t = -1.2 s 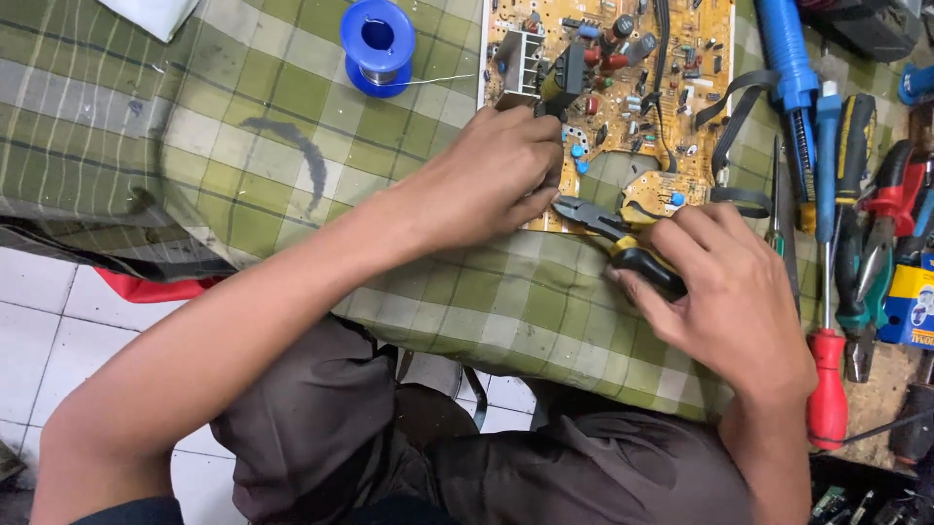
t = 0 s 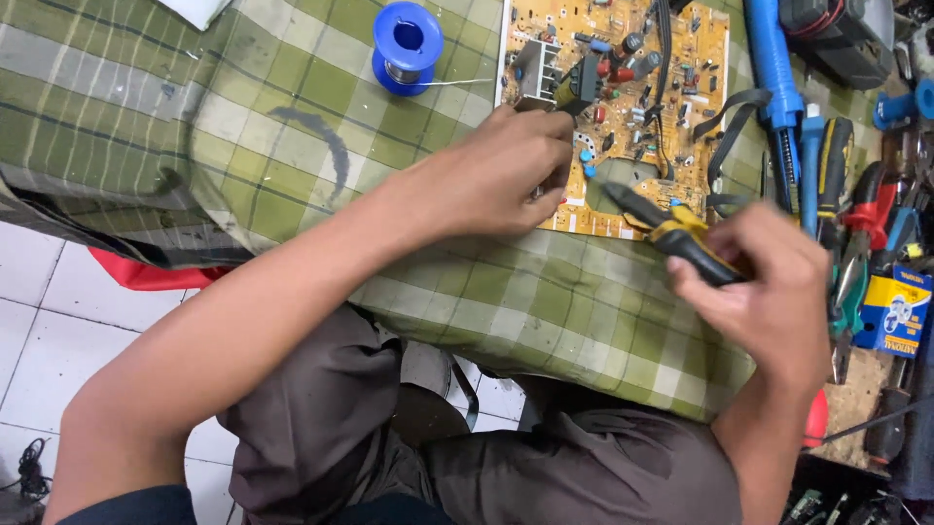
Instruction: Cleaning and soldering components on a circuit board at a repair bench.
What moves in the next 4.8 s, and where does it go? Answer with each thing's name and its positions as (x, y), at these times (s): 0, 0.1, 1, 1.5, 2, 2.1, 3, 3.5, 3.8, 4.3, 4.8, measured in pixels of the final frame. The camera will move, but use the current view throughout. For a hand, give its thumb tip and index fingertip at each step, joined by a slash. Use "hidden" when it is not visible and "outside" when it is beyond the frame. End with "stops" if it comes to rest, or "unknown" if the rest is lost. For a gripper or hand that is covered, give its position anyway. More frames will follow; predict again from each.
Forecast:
yellow and black cutting pliers: (671, 230) (653, 236) (622, 232) (619, 231) (618, 230) (618, 228) (613, 232) (614, 251) (768, 239) (800, 266) (800, 266)
left hand: (557, 198)/(544, 199) (565, 206)/(537, 204) (559, 201)/(548, 198) (566, 203)/(552, 198) (565, 206)/(542, 198) (565, 203)/(542, 197) (559, 189)/(551, 183) (576, 177)/(564, 180) (593, 155)/(588, 158) (615, 169)/(612, 158) (530, 35)/(523, 19)
right hand: (679, 258)/(713, 250) (665, 264)/(694, 270) (639, 257)/(680, 264) (633, 253)/(671, 261) (624, 261)/(661, 209) (623, 260)/(653, 206) (623, 253)/(652, 235) (632, 282)/(651, 258) (735, 256)/(781, 241) (730, 233)/(780, 202) (533, 59)/(586, 121)

